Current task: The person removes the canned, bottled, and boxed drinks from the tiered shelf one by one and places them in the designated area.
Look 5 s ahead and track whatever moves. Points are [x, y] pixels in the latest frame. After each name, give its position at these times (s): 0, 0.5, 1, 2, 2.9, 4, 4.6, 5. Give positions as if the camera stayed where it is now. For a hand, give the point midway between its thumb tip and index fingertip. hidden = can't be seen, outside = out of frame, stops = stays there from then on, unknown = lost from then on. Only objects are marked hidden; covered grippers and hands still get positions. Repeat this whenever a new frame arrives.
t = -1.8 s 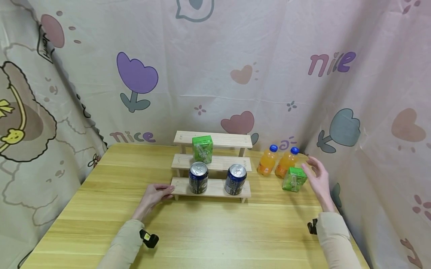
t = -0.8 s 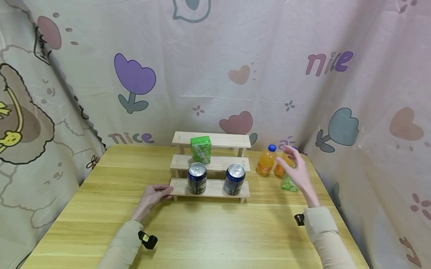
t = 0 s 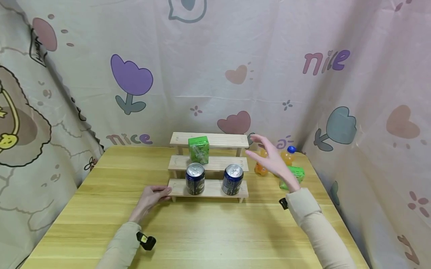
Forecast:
green drink carton: [199, 149] [199, 149] [199, 149] [198, 150] [199, 150] [216, 137] [243, 136] [257, 142]
right hand: [245, 144] [228, 135] [212, 135] [198, 142] [197, 143] [216, 129] [247, 128] [262, 134]

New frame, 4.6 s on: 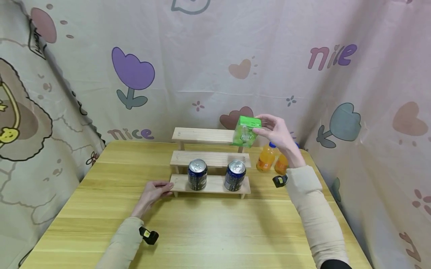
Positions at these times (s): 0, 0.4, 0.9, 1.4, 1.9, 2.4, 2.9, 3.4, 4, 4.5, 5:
green drink carton: [246, 132] [261, 138] [270, 150] [271, 160] [271, 165] [269, 169] stops
right hand: [251, 124] [265, 131] [275, 144] [275, 154] [274, 160] [270, 164] [269, 165] [271, 165] [274, 164] stops

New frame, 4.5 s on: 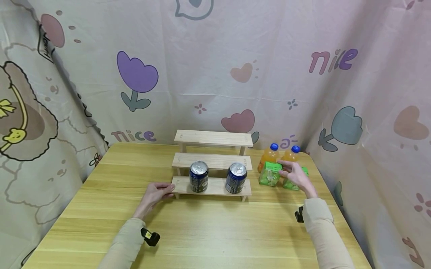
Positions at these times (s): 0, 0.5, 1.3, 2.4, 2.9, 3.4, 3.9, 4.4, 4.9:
right hand: [276, 167] [276, 166] [274, 163] [238, 172] stops

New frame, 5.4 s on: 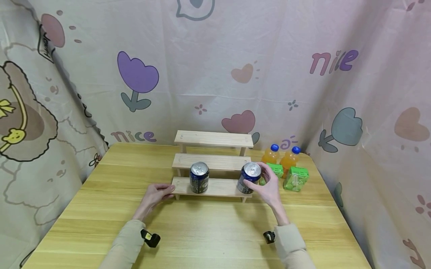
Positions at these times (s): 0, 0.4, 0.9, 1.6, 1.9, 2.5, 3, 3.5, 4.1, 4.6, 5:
dark blue drink can: [249, 178] [259, 178] [274, 180] [292, 186] [296, 188] [302, 190] stops
right hand: [247, 174] [258, 174] [274, 177] [293, 181] [298, 184] [303, 187] stops

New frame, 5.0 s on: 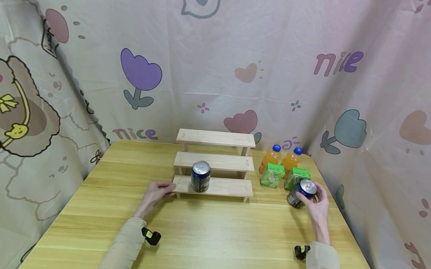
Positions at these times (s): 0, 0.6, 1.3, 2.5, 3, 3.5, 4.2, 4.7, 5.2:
dark blue drink can: [201, 176] [201, 176] [201, 176] [200, 176] [201, 176] [200, 176] [207, 176] [222, 174] [243, 173]
right hand: [304, 189] [303, 178] [245, 168] [194, 171] [193, 172] [193, 172] [200, 172] [216, 169] [239, 168]

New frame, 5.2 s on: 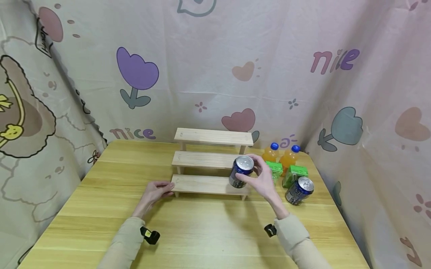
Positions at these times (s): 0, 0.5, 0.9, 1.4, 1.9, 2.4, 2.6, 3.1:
dark blue drink can: [241, 172] [263, 172] [270, 177] [275, 182] [276, 184] [276, 187] stops
right hand: [238, 167] [261, 167] [269, 172] [274, 177] [275, 180] [275, 183] stops

